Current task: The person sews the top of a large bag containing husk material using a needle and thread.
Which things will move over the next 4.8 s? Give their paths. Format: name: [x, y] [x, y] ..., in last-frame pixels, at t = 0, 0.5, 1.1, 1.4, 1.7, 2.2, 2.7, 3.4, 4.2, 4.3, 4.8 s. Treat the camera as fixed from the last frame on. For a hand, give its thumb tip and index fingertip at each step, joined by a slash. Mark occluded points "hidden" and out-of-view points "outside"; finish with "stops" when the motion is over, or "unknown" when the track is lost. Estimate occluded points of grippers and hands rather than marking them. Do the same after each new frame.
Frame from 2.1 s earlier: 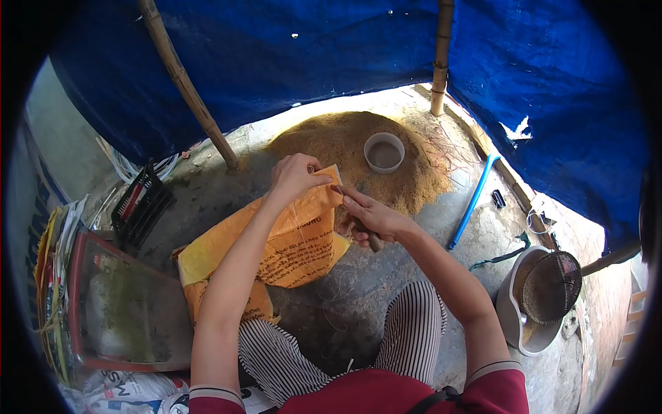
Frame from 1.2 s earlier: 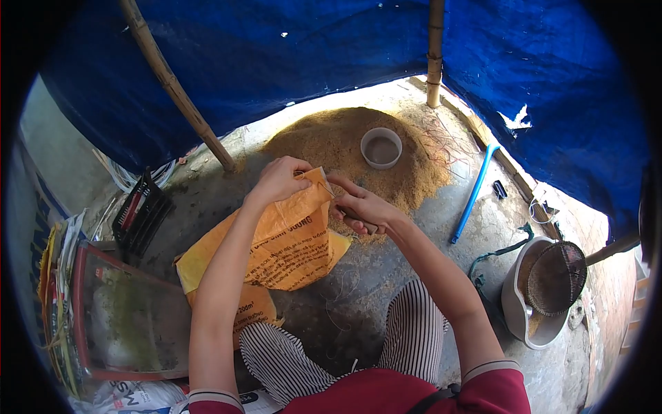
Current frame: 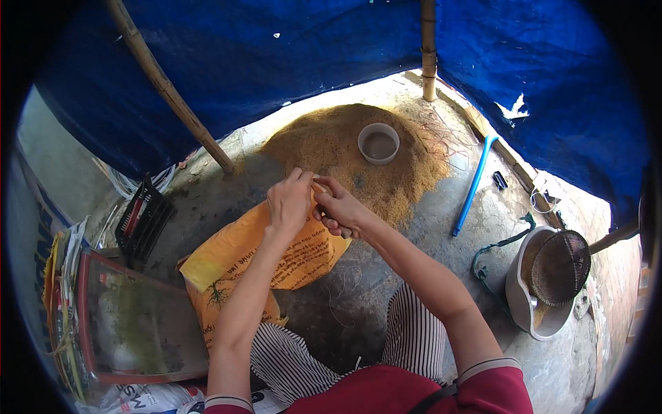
orange woven sack: [290, 248] [281, 253] [279, 254] [274, 245] [275, 244] [282, 241] [291, 245] [278, 248] [270, 240] stops
wooden-handled needle tool: [324, 212] [316, 220] [324, 207] [332, 216] [331, 215] [335, 212] [342, 209] [336, 207] [345, 200] [343, 196] [345, 188]
thin white thread: hidden hidden [305, 187] [297, 180] [277, 189] hidden hidden [305, 189] hidden hidden hidden
left hand: [307, 184]/[311, 178] [301, 186]/[304, 181] [301, 193]/[299, 184] [292, 172]/[298, 169] [284, 143]/[302, 146] [303, 129]/[325, 133] [315, 138]/[333, 137] [298, 152]/[313, 170] [325, 205]/[341, 204] [327, 201]/[345, 200] [324, 208]/[345, 217]
right hand: [316, 196]/[314, 183] [306, 201]/[303, 189] [320, 209]/[325, 181] [317, 207]/[322, 183] [314, 202]/[320, 180] [323, 187]/[318, 183] [332, 183]/[331, 169] [339, 173]/[321, 187] [335, 202]/[333, 197] [338, 213]/[341, 211] [354, 195]/[358, 194]

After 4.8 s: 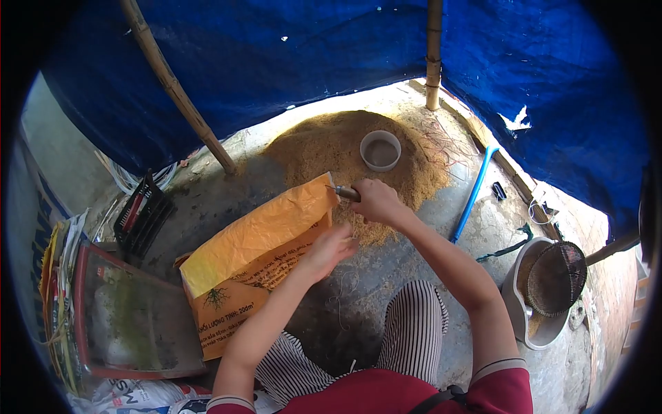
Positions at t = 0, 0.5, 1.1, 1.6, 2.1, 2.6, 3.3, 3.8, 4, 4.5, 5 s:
orange woven sack: [269, 238] [282, 240] [284, 240] [274, 245] [276, 246] [279, 244] stops
wooden-handled needle tool: [348, 194] [339, 189] [338, 192] [333, 207] [335, 222] [337, 225] [339, 225] [339, 225] [336, 217] [338, 221] [339, 223]
thin white thread: hidden hidden hidden [289, 173] [307, 181] [305, 183] [296, 168] [293, 186] [288, 186] [297, 184] [317, 172]
left hand: [327, 212]/[347, 221] [337, 159]/[348, 146] [333, 174]/[342, 171] [288, 150]/[290, 150] [309, 172]/[309, 167] [306, 172]/[312, 164] [295, 158]/[299, 152] [285, 173]/[298, 162] [277, 169]/[284, 164] [304, 167]/[301, 165] [315, 154]/[310, 156]
right hand: [357, 201]/[360, 200] [353, 192]/[350, 185] [348, 197]/[340, 178] [327, 209]/[330, 176] [332, 207]/[329, 186] [334, 208]/[329, 188] [333, 207]/[328, 188] [332, 206]/[328, 186] [328, 210]/[328, 186] [333, 203]/[328, 187] [337, 201]/[329, 184]

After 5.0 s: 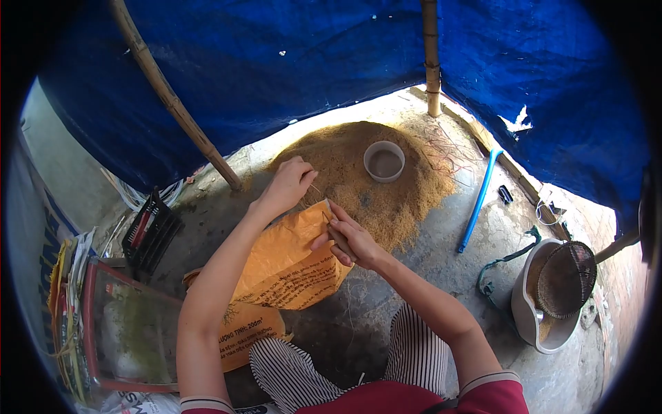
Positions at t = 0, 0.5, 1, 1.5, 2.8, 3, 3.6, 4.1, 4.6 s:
orange woven sack: [283, 261] [280, 260] [279, 261] [283, 258] [285, 261] [286, 260] [281, 263] [276, 268] [265, 283]
wooden-handled needle tool: [340, 240] [340, 240] [339, 241] [338, 242] [343, 239] [344, 235] [348, 223] [342, 213] [358, 248]
thin white thread: [317, 190] [307, 196] [304, 198] [304, 196] hidden hidden hidden hidden [331, 224]
left hand: [314, 173]/[309, 174] [298, 191]/[298, 187] [290, 203]/[289, 199] [288, 187]/[283, 199] [316, 203]/[310, 200] [311, 196]/[304, 192] [311, 196]/[297, 190] [310, 202]/[306, 186] [318, 226]/[314, 215]
right hand: [337, 219]/[329, 202] [338, 219]/[327, 203] [338, 220]/[325, 204] [334, 224]/[332, 203] [339, 229]/[326, 213] [335, 238]/[330, 206] [333, 229]/[336, 210] [322, 210]/[325, 214] [352, 218]/[341, 224]

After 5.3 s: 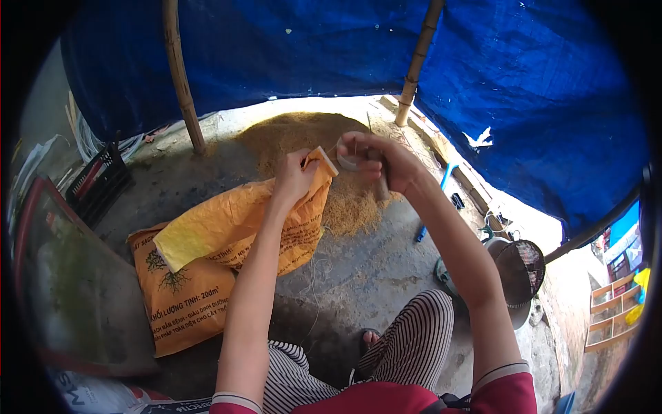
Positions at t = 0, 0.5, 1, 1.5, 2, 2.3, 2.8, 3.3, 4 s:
wooden-handled needle tool: [380, 176] [371, 181] [376, 164] [381, 170] [371, 132] [400, 132] hidden hidden hidden
thin white thread: [345, 158] [335, 151] [333, 137] [352, 156] [343, 143] [348, 136] [357, 153] [370, 146] [373, 145]
right hand: [358, 138]/[343, 136] [350, 154]/[344, 132] [354, 130]/[341, 129] [362, 132]/[347, 126] [363, 130]/[356, 117] [395, 129]/[389, 111] [393, 150]/[384, 119] [430, 135]/[421, 112] [425, 142]/[431, 134]

